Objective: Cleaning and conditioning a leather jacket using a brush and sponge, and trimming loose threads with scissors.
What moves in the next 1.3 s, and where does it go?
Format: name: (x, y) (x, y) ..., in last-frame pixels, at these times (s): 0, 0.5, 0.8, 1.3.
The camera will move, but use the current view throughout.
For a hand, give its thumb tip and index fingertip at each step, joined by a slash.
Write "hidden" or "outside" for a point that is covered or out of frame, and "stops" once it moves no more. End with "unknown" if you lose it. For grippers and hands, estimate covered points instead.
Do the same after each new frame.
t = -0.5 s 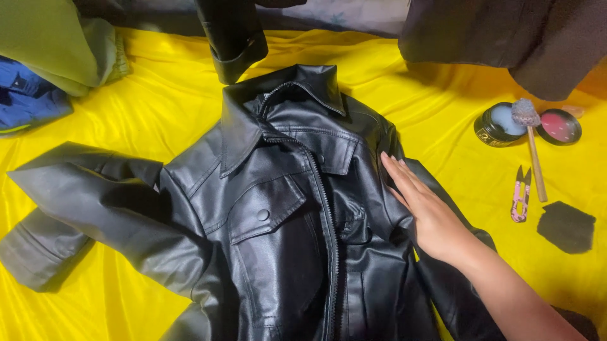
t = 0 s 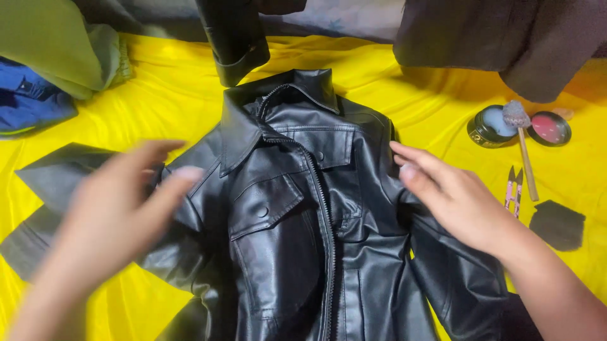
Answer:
left hand: (188, 170)/(172, 140) (165, 198)/(160, 160) (167, 168)/(156, 149) (197, 149)/(176, 140)
right hand: (405, 169)/(393, 145) (433, 196)/(399, 153) (449, 148)/(432, 152) (341, 130)/(366, 119)

